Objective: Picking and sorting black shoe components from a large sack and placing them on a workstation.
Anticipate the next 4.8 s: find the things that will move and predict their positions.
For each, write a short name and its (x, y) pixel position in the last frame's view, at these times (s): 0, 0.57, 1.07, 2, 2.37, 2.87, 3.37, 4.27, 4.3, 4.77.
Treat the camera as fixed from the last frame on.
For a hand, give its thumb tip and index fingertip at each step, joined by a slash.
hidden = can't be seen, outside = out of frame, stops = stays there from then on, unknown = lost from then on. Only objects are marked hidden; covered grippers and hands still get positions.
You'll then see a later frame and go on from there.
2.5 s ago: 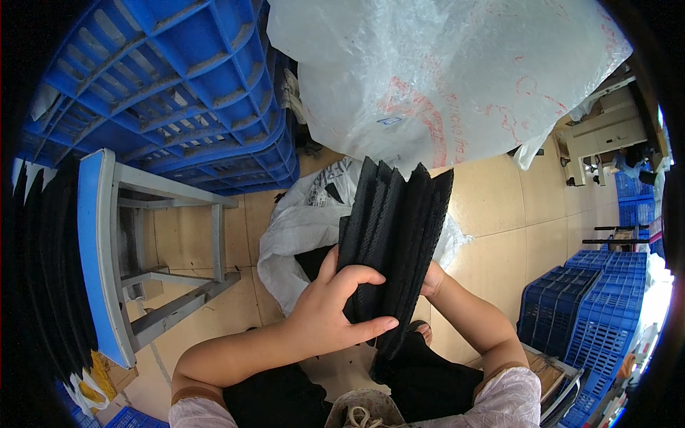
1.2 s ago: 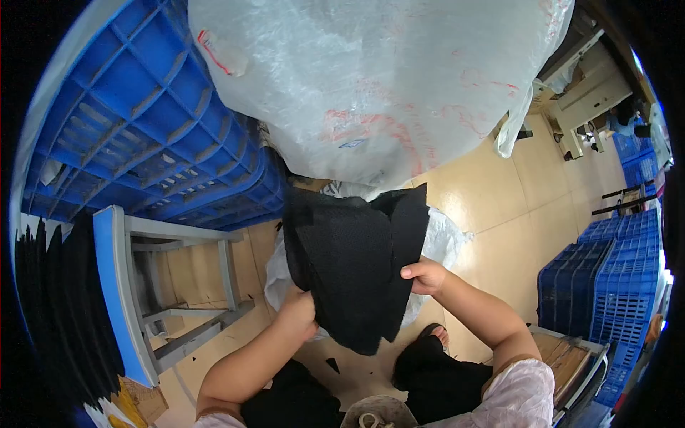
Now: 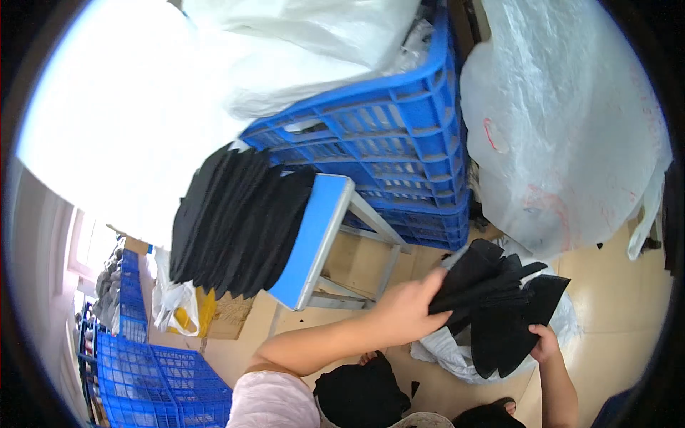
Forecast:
white woven sack: (455, 351) (455, 351) (455, 351) (508, 322) (509, 311) (499, 309) hidden hidden hidden hidden
stack of black shoe uppers: (479, 280) (163, 180) (198, 187) hidden hidden hidden hidden hidden hidden hidden
stack of black shoe uppers: (512, 326) (508, 320) (554, 306) (586, 311) (588, 307) (583, 307) (579, 307) (572, 310) stops
left hand: (449, 314)/(437, 285) (136, 189)/(144, 186) unknown
right hand: (533, 330)/(527, 311) (529, 324)/(523, 305) (582, 308)/(576, 294) (608, 317)/(604, 306) (612, 319)/(609, 306) (608, 315)/(604, 304) (603, 314)/(598, 305) (597, 313)/(592, 304) stops

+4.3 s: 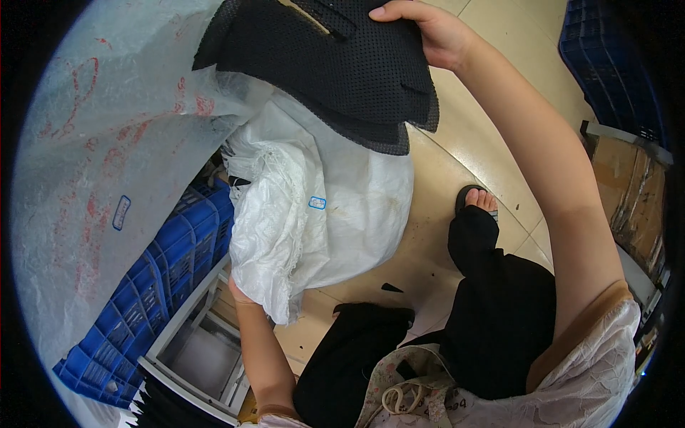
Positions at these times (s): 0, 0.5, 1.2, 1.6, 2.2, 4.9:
stack of black shoe uppers: (342, 70) (343, 70) (381, 62) (374, 70) (354, 80) hidden
right hand: (379, 16)/(358, 21) (377, 20)/(356, 24) (404, 3)/(391, 9) (392, 9)/(381, 15) (373, 24)/(361, 29) unknown

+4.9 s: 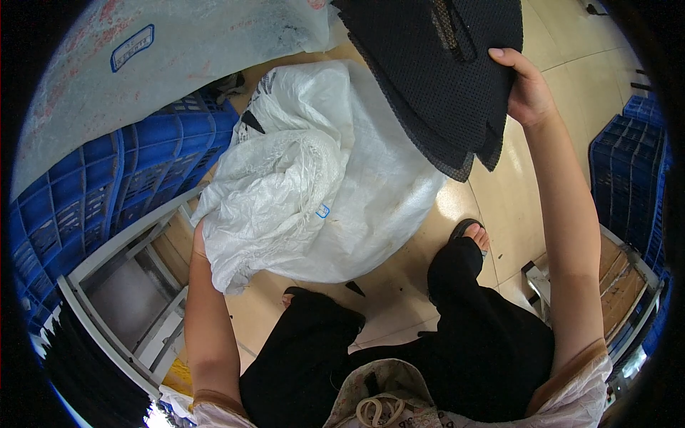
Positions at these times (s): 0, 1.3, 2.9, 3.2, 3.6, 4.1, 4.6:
stack of black shoe uppers: hidden (394, 159) (369, 153) (349, 150) (354, 156) (367, 156) (372, 151)

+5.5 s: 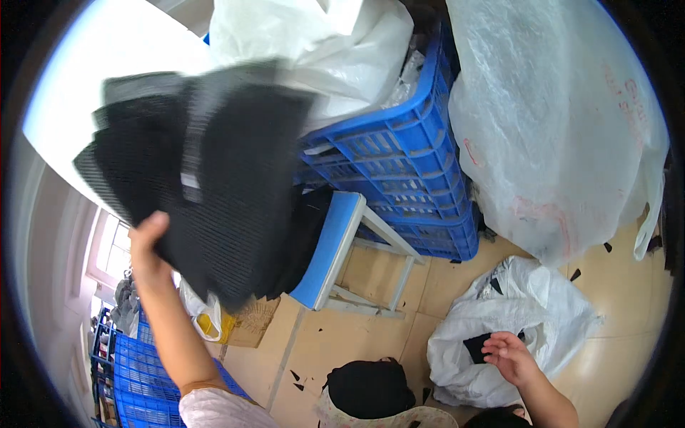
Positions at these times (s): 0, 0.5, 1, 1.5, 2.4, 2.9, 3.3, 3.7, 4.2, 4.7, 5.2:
white woven sack: (512, 323) (512, 323) (512, 323) (516, 336) (517, 325) (518, 317) (519, 314) (520, 310) (521, 311) (520, 312) (520, 305)
stack of black shoe uppers: (203, 182) (190, 196) (248, 187) hidden hidden hidden hidden hidden hidden hidden hidden
black mesh shoe upper: hidden hidden hidden hidden (499, 306) (499, 306) (499, 306) (499, 306) (481, 322) (498, 319) (513, 326)
left hand: (163, 221)/(168, 193) (177, 221)/(182, 210) (216, 238)/(193, 220) (477, 339)/(491, 331) (484, 284)/(515, 268) (477, 286)/(508, 269) (474, 291)/(503, 274) (467, 296)/(492, 280) (471, 302)/(497, 288) (468, 304)/(488, 295) (472, 296)/(491, 283)
right hand: (503, 351)/(496, 334) (487, 357)/(481, 347) (468, 374)/(465, 371) (473, 380)/(479, 375) (513, 320)/(516, 314) (515, 309)/(525, 295) (535, 281)/(534, 275) (498, 313)/(502, 303) (478, 340)/(489, 329) (512, 316)/(510, 312) (538, 330)/(522, 323)

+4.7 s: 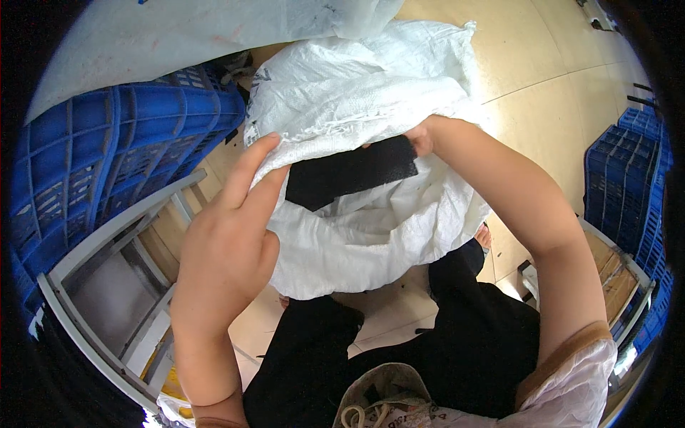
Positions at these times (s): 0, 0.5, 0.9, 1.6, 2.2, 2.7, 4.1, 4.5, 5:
white woven sack: (369, 160) (359, 141) (377, 139) stops
black mesh shoe upper: (342, 173) (379, 180) (391, 187) (365, 306) (274, 302) (285, 298) (265, 247) outside hidden
black mesh shoe upper: hidden hidden hidden (335, 167) (318, 165) (383, 172) (315, 237) (187, 411) hidden
left hand: (256, 230)/(276, 177) (259, 195)/(269, 145) (295, 223)/(314, 163) (292, 286)/(311, 282) (237, 338)/(237, 312) (265, 310)/(268, 301) (306, 270)/(326, 251) (218, 393)/(180, 348) unknown
right hand: (363, 144)/(356, 138) (430, 146)/(390, 149) (426, 151)/(387, 155) (392, 278)/(366, 282) (360, 136)/(354, 126) (423, 147)/(425, 152) (341, 345)/(324, 316) (368, 353)/(351, 346) (366, 331)/(353, 324)

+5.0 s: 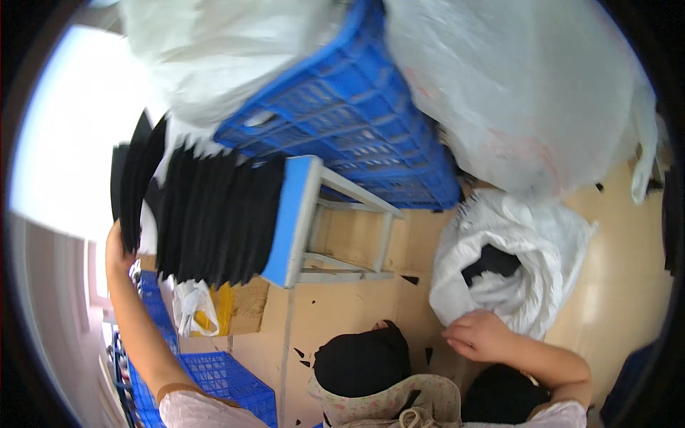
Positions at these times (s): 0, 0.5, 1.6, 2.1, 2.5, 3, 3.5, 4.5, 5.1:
white woven sack: (508, 262) (508, 262) (509, 258) (511, 261) (497, 247) (489, 245) (495, 251) (499, 272) (499, 272)
black mesh shoe upper: hidden hidden hidden (509, 237) (512, 230) (493, 232) (499, 236) (547, 243) (558, 244)
left hand: (122, 217)/(131, 218) (205, 228)/(198, 197) (450, 235)/(474, 204) (472, 228)/(506, 196) (466, 223)/(493, 181) (433, 231)/(476, 202) (449, 239)/(484, 206) (498, 272)/(505, 255) (498, 237)/(503, 235)
right hand: (452, 343)/(449, 336) (491, 295)/(492, 292) (510, 274)/(509, 271) (507, 270)/(505, 267) (522, 251)/(525, 245) (523, 240)/(521, 235) (523, 236)/(520, 230) (585, 222)/(583, 212) (576, 219)/(575, 202)

